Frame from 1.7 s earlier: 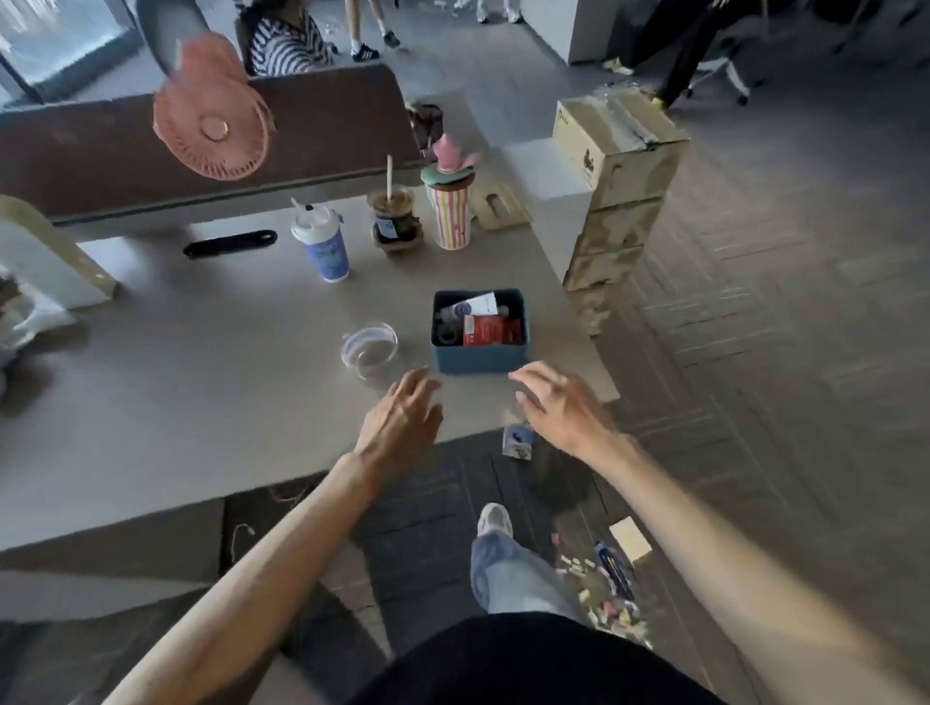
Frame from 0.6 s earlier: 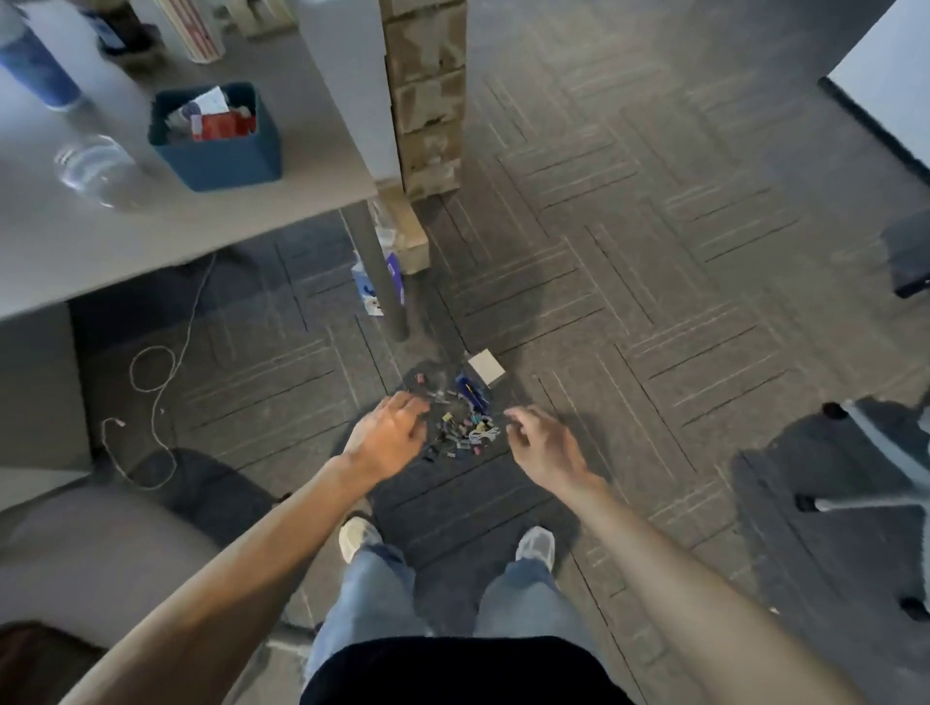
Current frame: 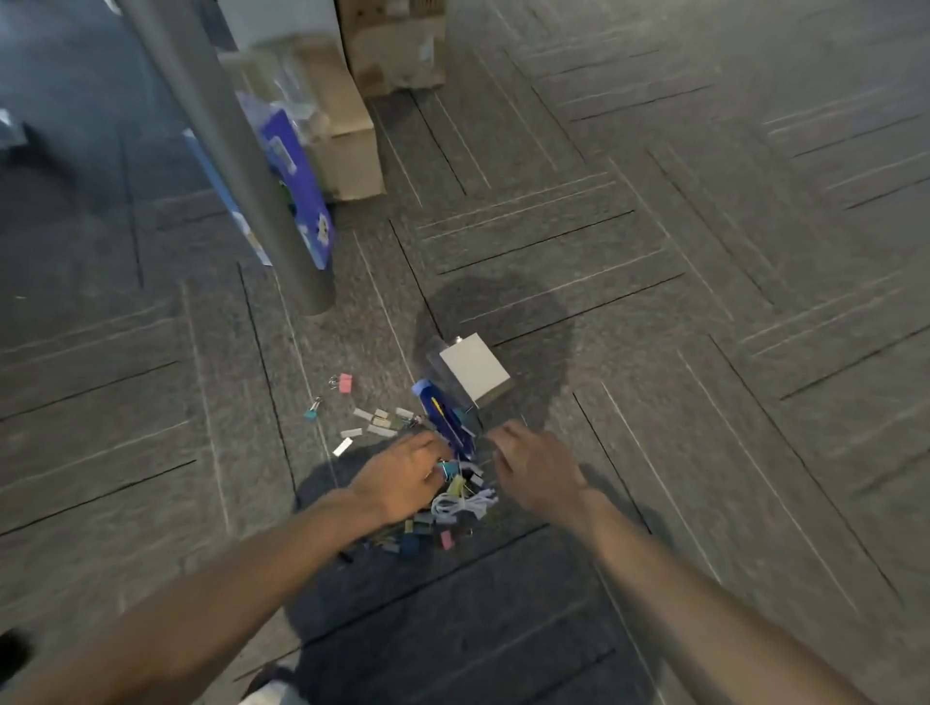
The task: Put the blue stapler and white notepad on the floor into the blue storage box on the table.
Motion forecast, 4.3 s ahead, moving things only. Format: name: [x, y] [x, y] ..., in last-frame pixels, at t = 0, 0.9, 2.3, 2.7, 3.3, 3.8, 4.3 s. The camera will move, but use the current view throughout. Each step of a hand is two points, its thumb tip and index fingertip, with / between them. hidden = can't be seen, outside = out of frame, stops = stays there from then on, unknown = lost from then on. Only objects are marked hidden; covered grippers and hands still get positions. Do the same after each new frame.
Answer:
blue stapler: [443, 417] [427, 426] [396, 370] [366, 398] [87, 531] hidden hidden
white notepad: [475, 368] [467, 372] [474, 391] [463, 393] [363, 476] hidden hidden
left hand: [436, 464]/[448, 453] [410, 420]/[416, 415] [401, 395]/[398, 389] [386, 419]/[381, 409] [157, 569]/[143, 557] unknown
right hand: [497, 448]/[489, 435] [465, 384]/[497, 359] [470, 400]/[486, 381] [459, 405]/[474, 383] [342, 511]/[424, 438] unknown

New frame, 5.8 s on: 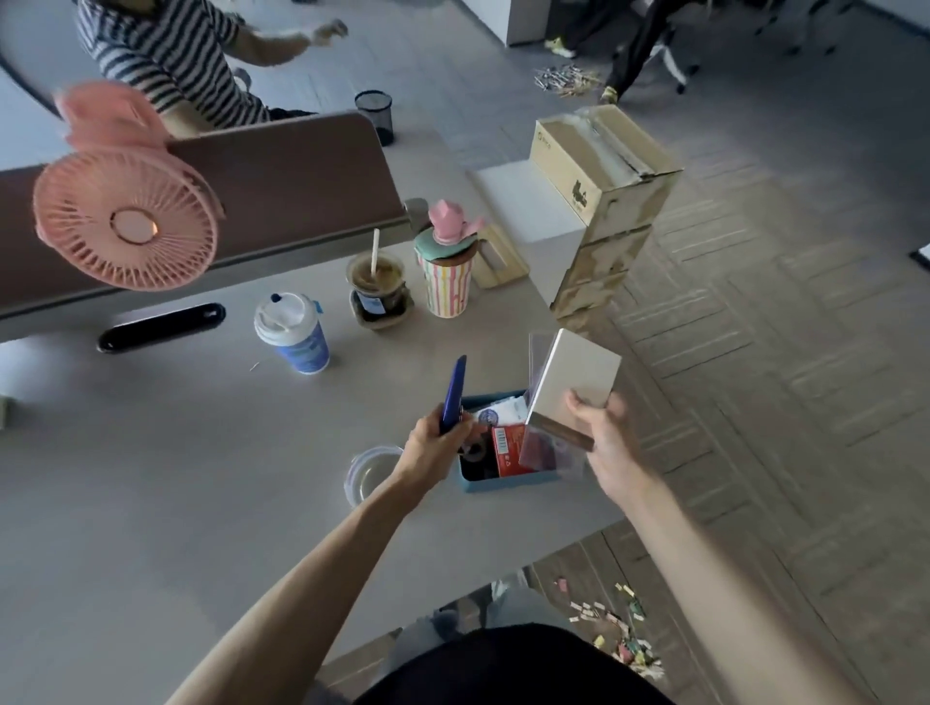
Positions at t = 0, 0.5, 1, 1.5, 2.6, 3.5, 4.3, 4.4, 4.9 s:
blue stapler: [453, 397] [371, 425] [434, 406] [523, 404] [506, 402] stops
white notepad: [574, 385] [503, 373] [540, 361] [629, 373] [602, 378] [518, 396] [518, 407] [518, 411] [517, 439]
left hand: [468, 421]/[468, 424] [386, 445]/[384, 451] [442, 421]/[431, 411] [510, 423]/[507, 396] [507, 416]/[506, 394] [467, 414]/[474, 413] [468, 406]/[473, 407] [469, 411]/[470, 402] [468, 414]/[472, 388]
right hand: [563, 395]/[574, 384] [493, 385]/[503, 368] [528, 375]/[538, 358] [618, 383]/[630, 374] [593, 389]/[601, 376] [530, 411]/[522, 387] [535, 419]/[521, 393] [535, 419]/[519, 385] [535, 431]/[505, 382]

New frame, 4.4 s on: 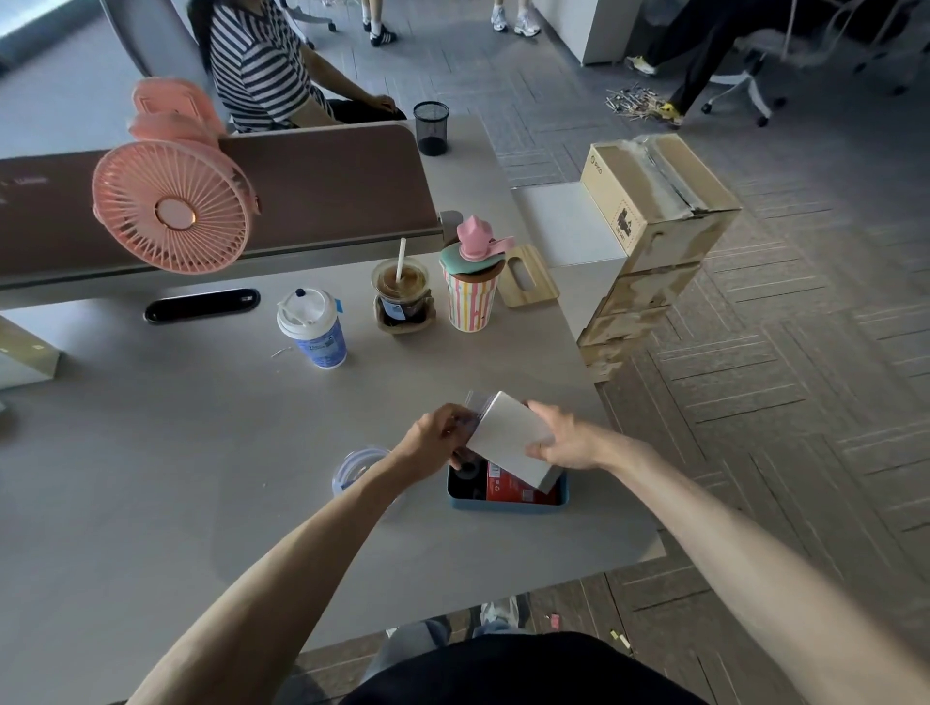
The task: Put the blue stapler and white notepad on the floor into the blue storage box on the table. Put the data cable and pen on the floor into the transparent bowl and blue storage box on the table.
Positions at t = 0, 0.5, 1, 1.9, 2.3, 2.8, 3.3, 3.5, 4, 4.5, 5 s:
white notepad: [514, 439] [509, 467] [509, 469] [517, 474] [517, 474] [517, 474] hidden hidden hidden hidden hidden
left hand: [465, 431]/[468, 422] [463, 434]/[473, 408] [473, 447]/[477, 427] [423, 508]/[431, 482] outside/[460, 703] outside outside outside outside outside outside
right hand: [530, 450]/[521, 412] [529, 462]/[507, 406] [530, 464]/[520, 424] [556, 468]/[540, 442] outside outside outside outside outside outside outside

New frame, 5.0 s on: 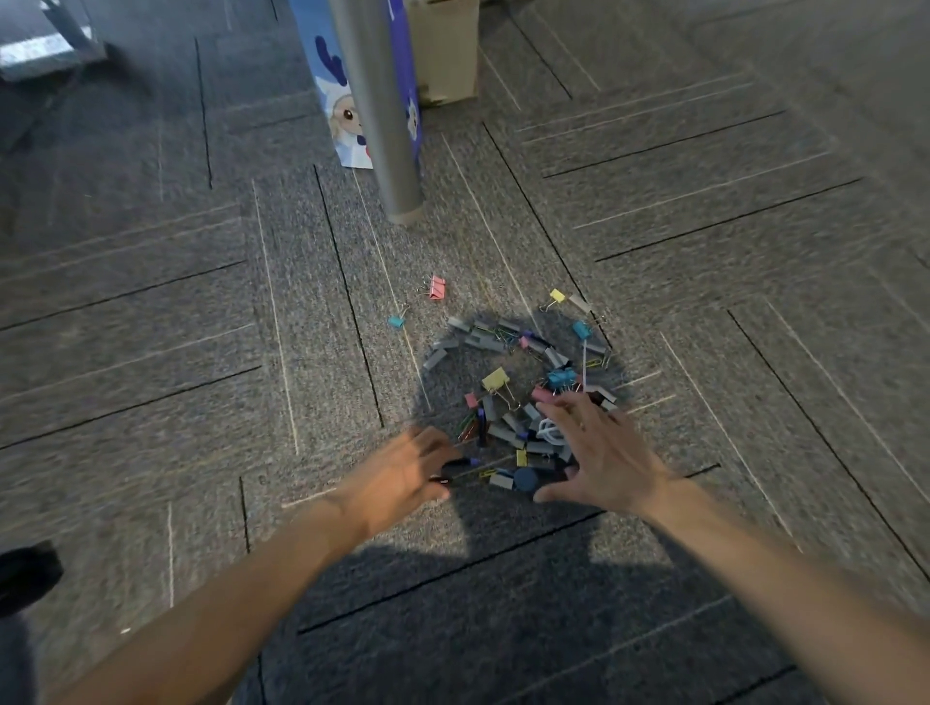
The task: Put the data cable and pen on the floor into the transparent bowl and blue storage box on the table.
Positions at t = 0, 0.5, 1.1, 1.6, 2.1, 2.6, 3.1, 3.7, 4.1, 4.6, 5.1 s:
coiled white data cable: [554, 430] [538, 427] [538, 446] [564, 418] [547, 438] [531, 457] [542, 432] [544, 416] [541, 411] [537, 412] [558, 375]
short black and blue pens: [455, 468] [467, 453] [467, 468] [464, 485] [421, 495] [426, 480] [438, 457] [470, 463] [434, 446] [481, 422] [433, 335]
left hand: [456, 492]/[463, 449] [473, 473]/[472, 436] [461, 462]/[467, 442] [445, 479]/[455, 467] [438, 515]/[437, 460] [426, 490]/[437, 488] [430, 448]/[447, 446] [486, 489]/[465, 467] [440, 421]/[442, 439] [488, 423]/[463, 417] [455, 369]/[451, 400]
right hand: [530, 497]/[538, 396] [525, 454]/[526, 397] [546, 463]/[529, 434] [547, 446]/[556, 429] [545, 456]/[534, 419] [547, 469]/[535, 443] [536, 451]/[539, 441] [531, 435]/[540, 429] [527, 429]/[532, 425] [523, 431]/[532, 425] [541, 396]/[548, 384]

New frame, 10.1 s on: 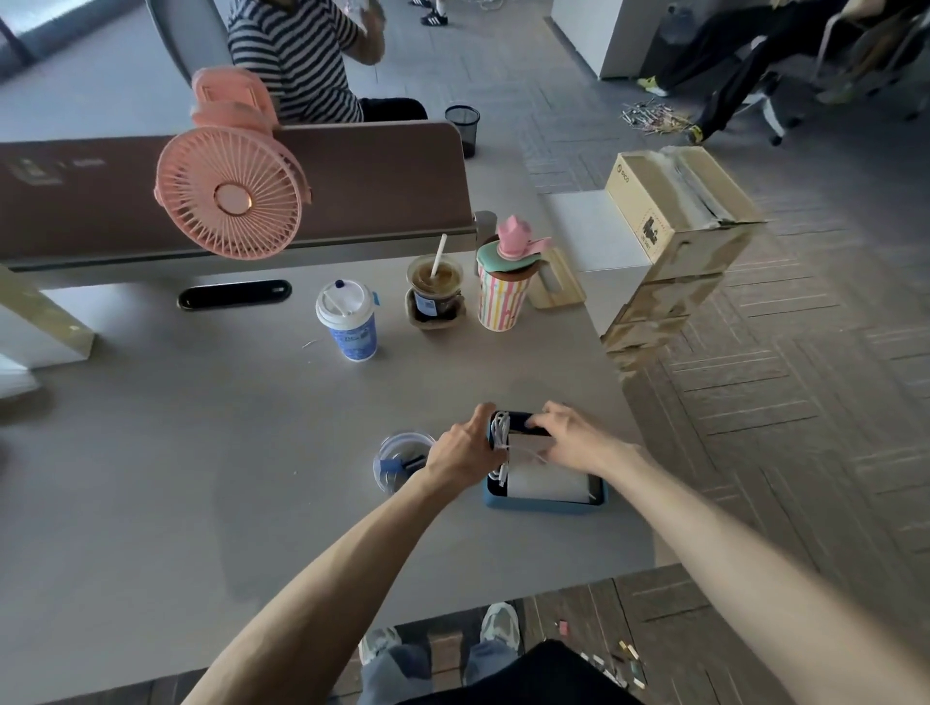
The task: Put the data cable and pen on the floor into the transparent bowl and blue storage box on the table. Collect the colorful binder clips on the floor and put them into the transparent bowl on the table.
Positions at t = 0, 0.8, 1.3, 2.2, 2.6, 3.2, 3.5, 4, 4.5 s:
coiled white data cable: [500, 439] [511, 459] [504, 452] [504, 452] [504, 452] hidden hidden hidden hidden
bunch of colorful binder clips: [613, 664] [613, 664] [613, 664] [613, 664] [613, 664] [613, 664] [613, 664] outside outside
left hand: [504, 452]/[496, 413] [505, 459]/[510, 453] [484, 436]/[501, 420] [621, 694]/[620, 651] outside outside outside outside outside
right hand: [533, 457]/[527, 425] [552, 455]/[556, 440] [559, 440]/[552, 427] outside/[716, 692] outside outside outside outside outside

